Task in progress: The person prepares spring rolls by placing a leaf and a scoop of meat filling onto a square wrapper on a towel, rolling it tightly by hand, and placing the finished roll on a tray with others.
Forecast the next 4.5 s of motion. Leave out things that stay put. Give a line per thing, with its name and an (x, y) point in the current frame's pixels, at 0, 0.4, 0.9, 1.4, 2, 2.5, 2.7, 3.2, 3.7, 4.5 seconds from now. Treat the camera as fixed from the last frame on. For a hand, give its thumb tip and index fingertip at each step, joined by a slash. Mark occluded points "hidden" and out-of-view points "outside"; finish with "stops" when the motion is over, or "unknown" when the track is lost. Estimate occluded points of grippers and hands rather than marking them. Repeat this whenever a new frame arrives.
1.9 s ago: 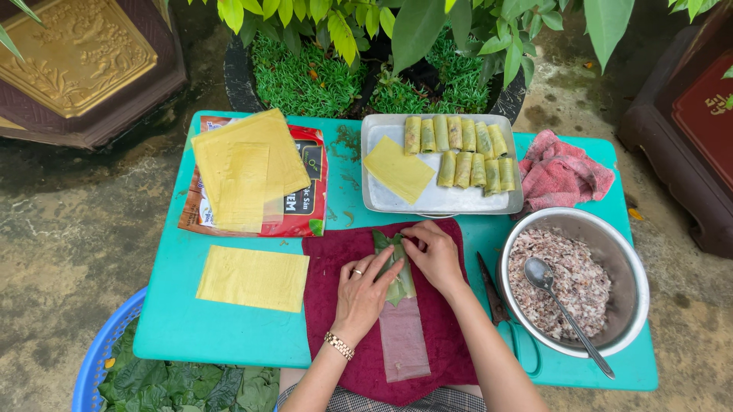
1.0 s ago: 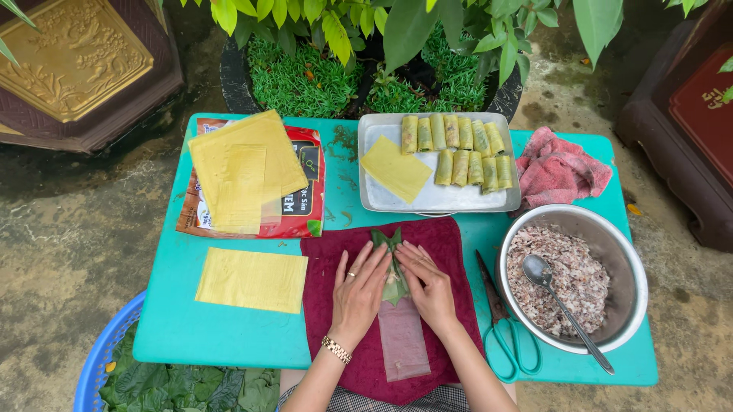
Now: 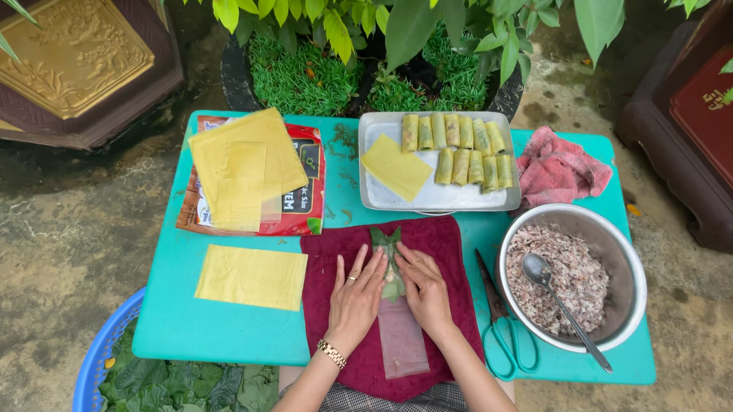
left hand: (383, 284)/(385, 257) (381, 287)/(387, 257) (381, 287)/(386, 258) (379, 293)/(383, 262) (378, 285)/(381, 261) (381, 293)/(390, 269) (383, 296)/(390, 271) (385, 286)/(389, 256) (382, 262)/(370, 236) (378, 271)/(381, 261)
right hand: (403, 274)/(395, 257) (408, 271)/(399, 254) (396, 272)/(389, 253) (395, 276)/(389, 256) (391, 278)/(385, 258) (408, 288)/(397, 270) (408, 290)/(398, 272) (401, 265)/(392, 245) (398, 254)/(401, 237) (403, 259)/(396, 252)

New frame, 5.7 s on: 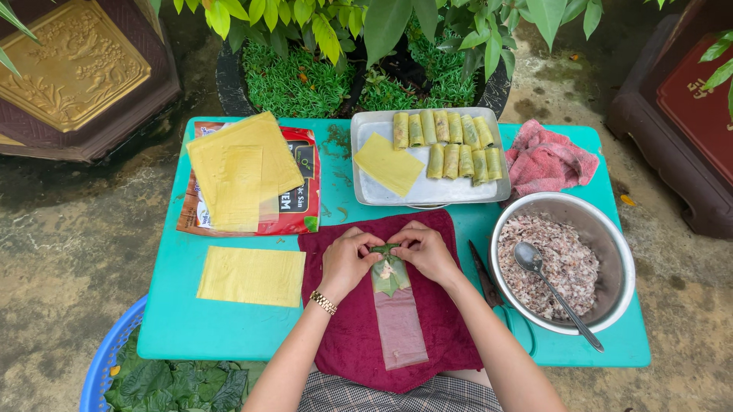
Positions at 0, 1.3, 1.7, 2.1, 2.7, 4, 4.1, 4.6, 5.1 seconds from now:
left hand: (381, 260)/(382, 246) (392, 276)/(378, 251) (391, 275)/(378, 253) (386, 267)/(378, 258) (376, 266)/(375, 258) (386, 283)/(380, 273) (386, 282)/(380, 272) (386, 274)/(375, 265) (382, 276)/(378, 268)
right hand: (393, 254)/(389, 243) (400, 262)/(394, 244) (397, 265)/(395, 251) (395, 267)/(394, 255) (399, 268)/(398, 262) (402, 272)/(398, 262) (401, 272)/(398, 261) (396, 259)/(404, 260) (394, 264)/(394, 256)

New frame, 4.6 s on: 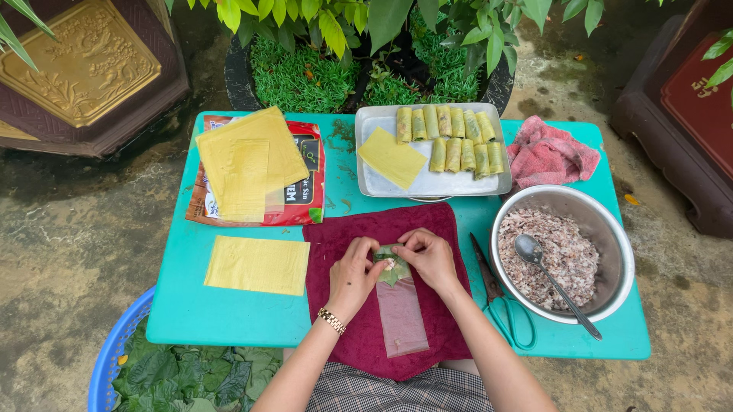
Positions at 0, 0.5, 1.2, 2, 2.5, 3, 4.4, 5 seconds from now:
left hand: (386, 264)/(375, 255) (382, 265)/(378, 258) (385, 256)/(382, 238) (386, 266)/(382, 254) (385, 273)/(382, 256) (383, 276)/(381, 265) (387, 279)/(381, 261) (385, 281)/(381, 257)
right hand: (396, 250)/(405, 251) (394, 254)/(394, 246) (395, 255)/(396, 243) (398, 265)/(396, 252) (401, 275)/(398, 261) (398, 276)/(402, 271) (400, 275)/(398, 260) (400, 277)/(397, 263)

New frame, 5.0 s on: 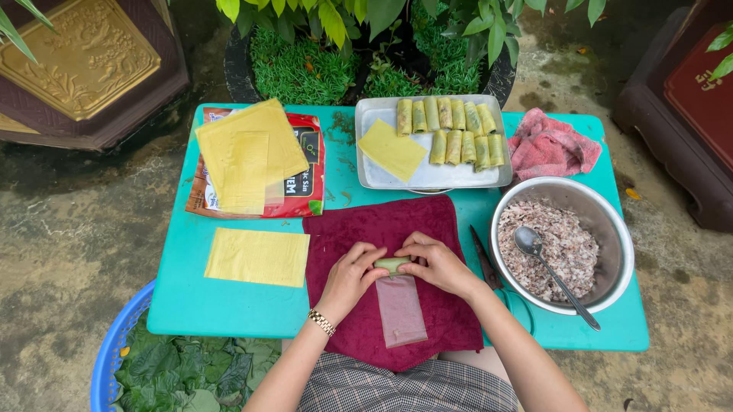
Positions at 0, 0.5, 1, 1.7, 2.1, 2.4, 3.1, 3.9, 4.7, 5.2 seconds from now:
spring roll of translucent wrapper, leaf and filling: (394, 271) (396, 277) (396, 278) (393, 271) (396, 273) (394, 274) (394, 275) (398, 280) (397, 288) (398, 291)
left hand: (385, 273)/(382, 250) (389, 281)/(381, 273) (389, 287)/(381, 274) (389, 275)/(384, 261) (389, 278)/(383, 266) (387, 283)/(381, 255) (388, 287)/(383, 260) (388, 297)/(389, 264) (388, 294)/(389, 276) (396, 300)/(390, 281)
right hand: (401, 270)/(398, 256) (403, 283)/(402, 266) (408, 281)/(407, 270) (406, 275)/(407, 265) (407, 281)/(407, 273) (402, 279)/(400, 261) (404, 283)/(403, 266) (410, 288)/(406, 271) (410, 294)/(409, 287) (411, 302)/(411, 294)

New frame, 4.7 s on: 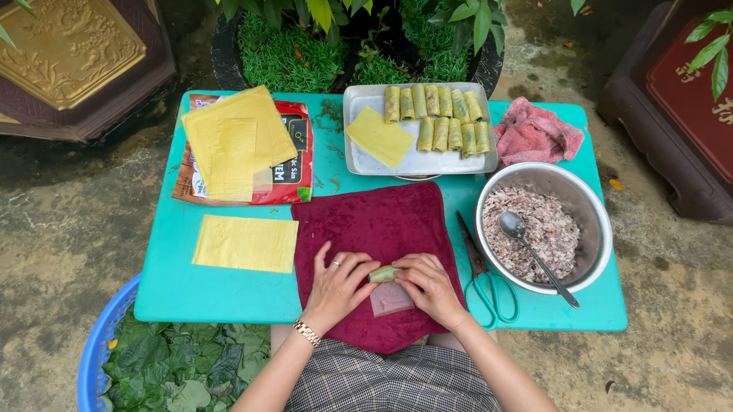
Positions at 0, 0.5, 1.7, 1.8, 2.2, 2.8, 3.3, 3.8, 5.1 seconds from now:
spring roll of translucent wrapper, leaf and filling: (385, 276) (386, 280) (390, 294) (389, 295) (389, 299) (392, 311) (393, 258) (373, 112) (367, 106)
small yellow wrapper sheets: (379, 137) (379, 137) (379, 137) (379, 137) (379, 137) (379, 137) (379, 137) (379, 137) (361, 153)
left hand: (376, 282)/(377, 264) (384, 288)/(378, 269) (384, 302)/(380, 284) (385, 303)/(381, 287) (386, 306)/(371, 287) (386, 321)/(374, 302) (386, 262)/(384, 246) (372, 112)/(359, 107) (331, 145)/(325, 134)
right hand: (397, 282)/(397, 275) (398, 290)/(399, 282) (401, 303)/(398, 289) (401, 300)/(400, 291) (399, 306)/(398, 282) (402, 317)/(403, 303) (405, 272)/(409, 258) (398, 265)/(396, 261) (478, 121)/(492, 109)

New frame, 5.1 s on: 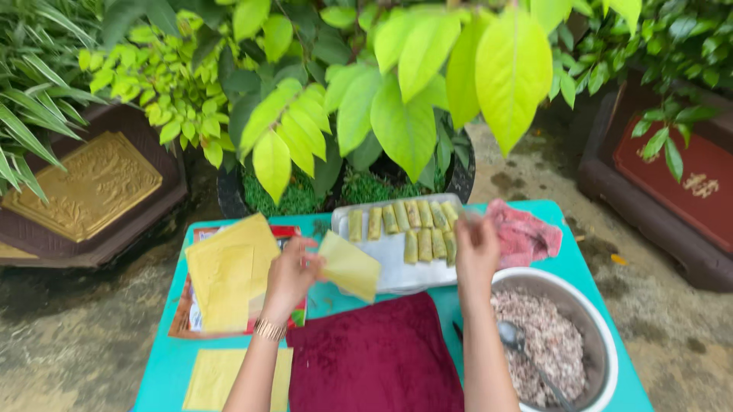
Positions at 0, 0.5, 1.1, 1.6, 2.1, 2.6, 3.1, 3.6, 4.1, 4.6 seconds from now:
small yellow wrapper sheets: (348, 265) (338, 332) (338, 231) (494, 157) (533, 167) (458, 179) (381, 243) (388, 259) (389, 267) (392, 255)
long narrow stack of yellow wrappers: (228, 288) (228, 288) (228, 288) (228, 288) (228, 288) (225, 276) (232, 278) (158, 220) (266, 299) (305, 339)
left hand: (321, 257)/(315, 248) (309, 321)/(310, 305) (290, 331)/(291, 319) (225, 273)/(211, 266) (249, 259)/(228, 253) (233, 254)/(220, 248) (228, 248)/(221, 253) (166, 212)/(167, 219) (269, 269)/(270, 274) (305, 306)/(308, 310)
right hand: (454, 226)/(466, 214) (356, 316)/(350, 310) (385, 263)/(373, 242) (450, 211)/(471, 192) (482, 204)/(500, 194) (431, 224)/(445, 204) (399, 254)/(399, 232) (413, 246)/(406, 247) (414, 251)/(409, 247) (412, 247)/(403, 244)

